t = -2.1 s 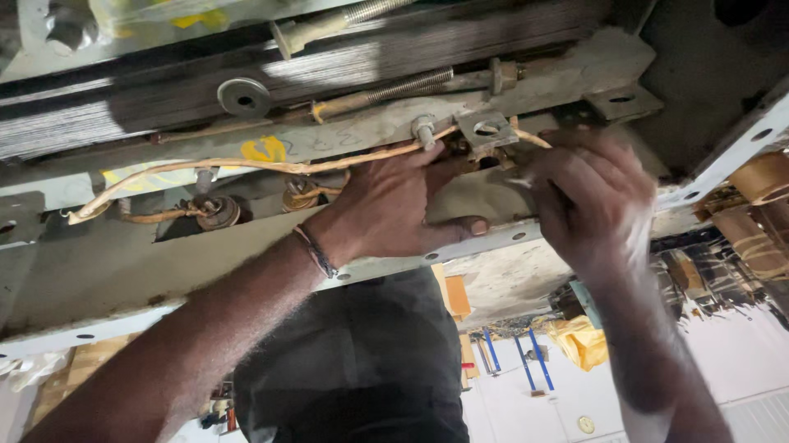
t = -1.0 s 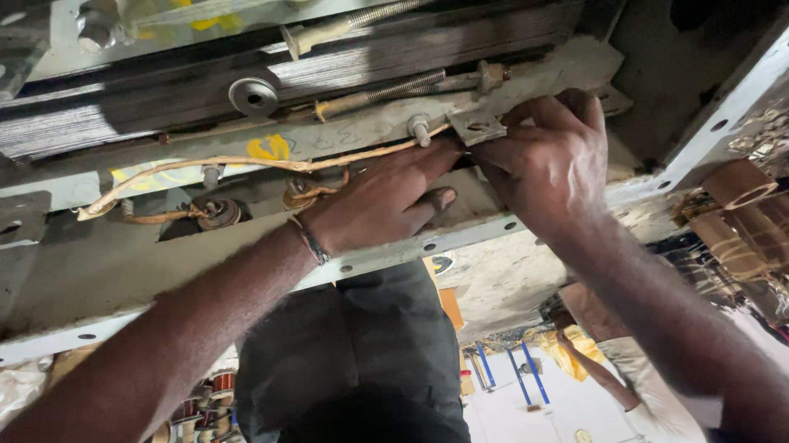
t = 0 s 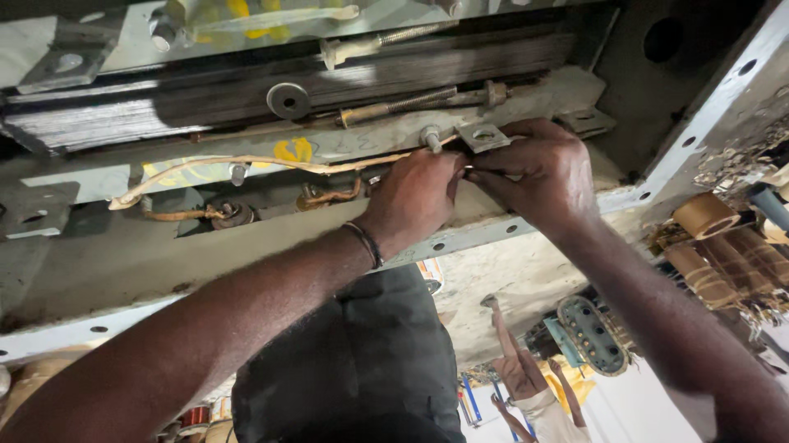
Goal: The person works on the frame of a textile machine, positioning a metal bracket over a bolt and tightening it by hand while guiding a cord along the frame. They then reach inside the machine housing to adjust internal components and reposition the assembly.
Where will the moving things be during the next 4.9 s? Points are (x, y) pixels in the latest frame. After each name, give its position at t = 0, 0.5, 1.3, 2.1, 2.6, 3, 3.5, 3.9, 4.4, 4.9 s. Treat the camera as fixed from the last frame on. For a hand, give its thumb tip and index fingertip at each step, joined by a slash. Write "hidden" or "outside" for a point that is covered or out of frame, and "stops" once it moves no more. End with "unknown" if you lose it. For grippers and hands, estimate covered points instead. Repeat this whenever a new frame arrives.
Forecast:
short paper-wrapped lead wire: hidden (550, 142) (564, 144) (567, 153) (550, 152) hidden hidden hidden hidden hidden
left hand: (457, 176)/(458, 176) (474, 181)/(477, 181) (503, 178)/(499, 165) (503, 200)/(491, 196) (493, 202)/(479, 201) (487, 195)/(456, 204) (471, 203)/(452, 213) (469, 203)/(447, 207) (463, 208)/(455, 187) (473, 200)/(464, 189)
right hand: (471, 176)/(475, 156) (540, 183)/(548, 166) (549, 194)/(531, 177) (562, 208)/(542, 179) (540, 190)/(521, 178) (533, 199)/(497, 179) (499, 201)/(484, 185) (495, 200)/(476, 190) (494, 206)/(489, 189) (506, 199)/(513, 190)

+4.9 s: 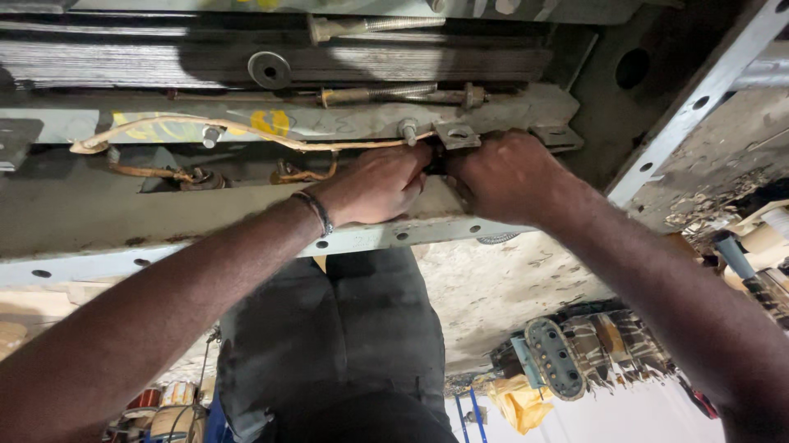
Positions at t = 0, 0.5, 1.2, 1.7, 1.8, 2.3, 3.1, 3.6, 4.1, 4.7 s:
short paper-wrapped lead wire: hidden hidden hidden hidden hidden (501, 160) (498, 122) (481, 91) (469, 88) (467, 88)
left hand: (422, 182)/(417, 171) (423, 185)/(412, 180) (422, 181)/(409, 182) (421, 185)/(414, 186) (423, 187)/(404, 192) (437, 250)/(431, 167) (421, 223)/(431, 145) (398, 194)/(403, 128) (391, 186)/(398, 104) (392, 186)/(398, 97)
right hand: (452, 184)/(461, 178) (447, 187)/(438, 150) (455, 176)/(440, 148) (452, 178)/(441, 156) (450, 177)/(454, 168) (519, 190)/(524, 175) (532, 113)/(538, 94) outside outside outside

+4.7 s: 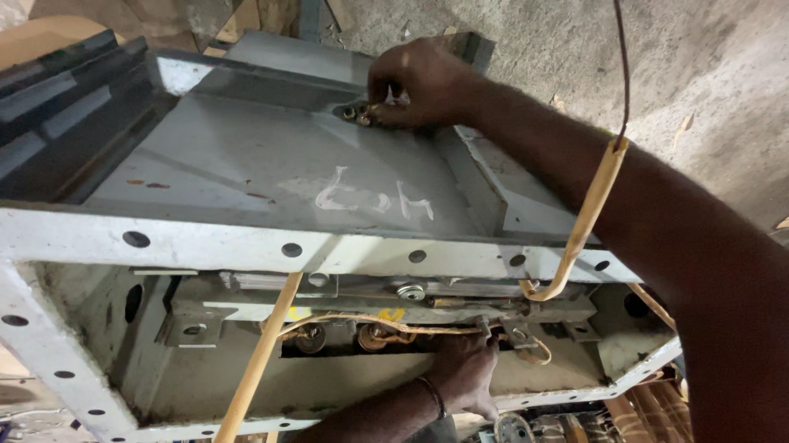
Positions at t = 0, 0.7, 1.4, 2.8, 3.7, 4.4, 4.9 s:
short paper-wrapped lead wire: (545, 352) (548, 369) (554, 394) hidden hidden hidden hidden
left hand: (487, 415)/(489, 337) (492, 433)/(494, 363) outside/(500, 381) (468, 386)/(482, 366) (465, 386)/(471, 367) (476, 392)/(483, 375) (475, 390)/(487, 373)
right hand: (377, 111)/(378, 98) (779, 322)/outside (526, 417)/(522, 403) (489, 395)/(493, 393) (498, 398)/(486, 369) (492, 394)/(495, 392) (494, 385)/(493, 375)

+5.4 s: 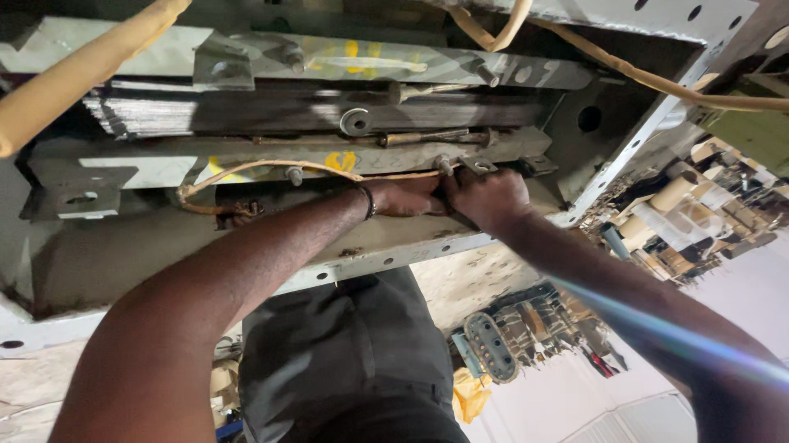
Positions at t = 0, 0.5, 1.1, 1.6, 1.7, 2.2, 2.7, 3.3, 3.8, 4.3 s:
left hand: (443, 215)/(447, 195) (441, 217)/(453, 209) (445, 222)/(454, 184) (455, 216)/(467, 191) (452, 215)/(457, 188) (450, 214)/(450, 188) (452, 212)/(460, 178) (452, 206)/(451, 181) (454, 196)/(446, 185) (453, 198)/(446, 177)
right hand: (464, 194)/(449, 173) (457, 202)/(456, 186) (468, 212)/(474, 206) (459, 218)/(476, 213) (458, 212)/(463, 197) (476, 207)/(468, 193) (481, 204)/(467, 177) (480, 202)/(469, 185) (476, 200)/(470, 188) (483, 207)/(495, 183)

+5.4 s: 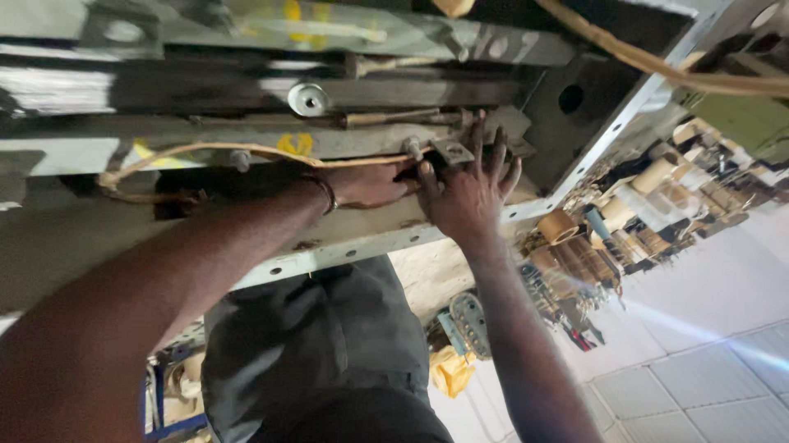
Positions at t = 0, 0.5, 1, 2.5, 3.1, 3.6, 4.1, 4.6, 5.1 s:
left hand: (420, 186)/(428, 154) (411, 191)/(389, 186) (420, 186)/(405, 175) (419, 189)/(422, 174) (421, 183)/(428, 159) (418, 182)/(426, 152) (415, 179)/(418, 151) (416, 182)/(423, 153) (418, 186)/(425, 159)
right hand: (419, 169)/(429, 147) (414, 166)/(430, 151) (425, 178)/(434, 147) (420, 181)/(428, 152) (435, 175)/(443, 150) (434, 168)/(448, 155) (420, 160)/(437, 137) (412, 163)/(428, 145) (424, 161)/(464, 128)

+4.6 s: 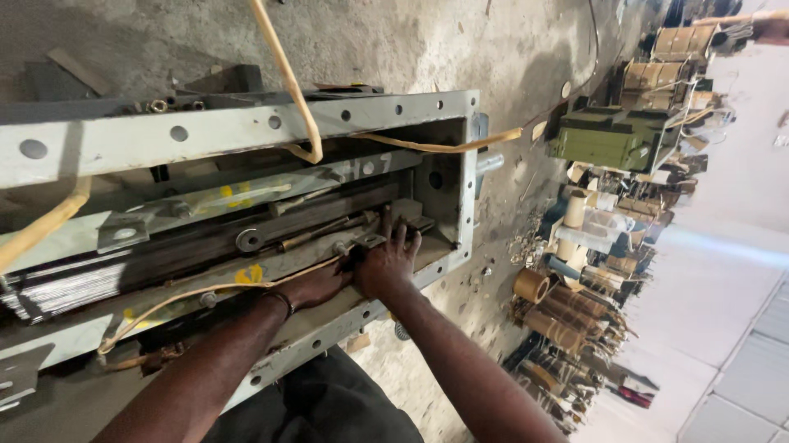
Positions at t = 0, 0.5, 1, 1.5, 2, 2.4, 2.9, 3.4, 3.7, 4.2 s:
left hand: (358, 273)/(357, 252) (361, 276)/(361, 257) (365, 278)/(369, 255) (368, 279)/(372, 249) (364, 273)/(367, 258) (365, 270)/(376, 253) (361, 268)/(364, 259) (364, 267)/(362, 255) (362, 271)/(361, 257) (363, 268)/(366, 250)
right hand: (348, 259)/(356, 244) (355, 253)/(374, 222) (360, 266)/(371, 238) (353, 271)/(367, 243) (344, 268)/(356, 248) (342, 261)/(358, 241) stops

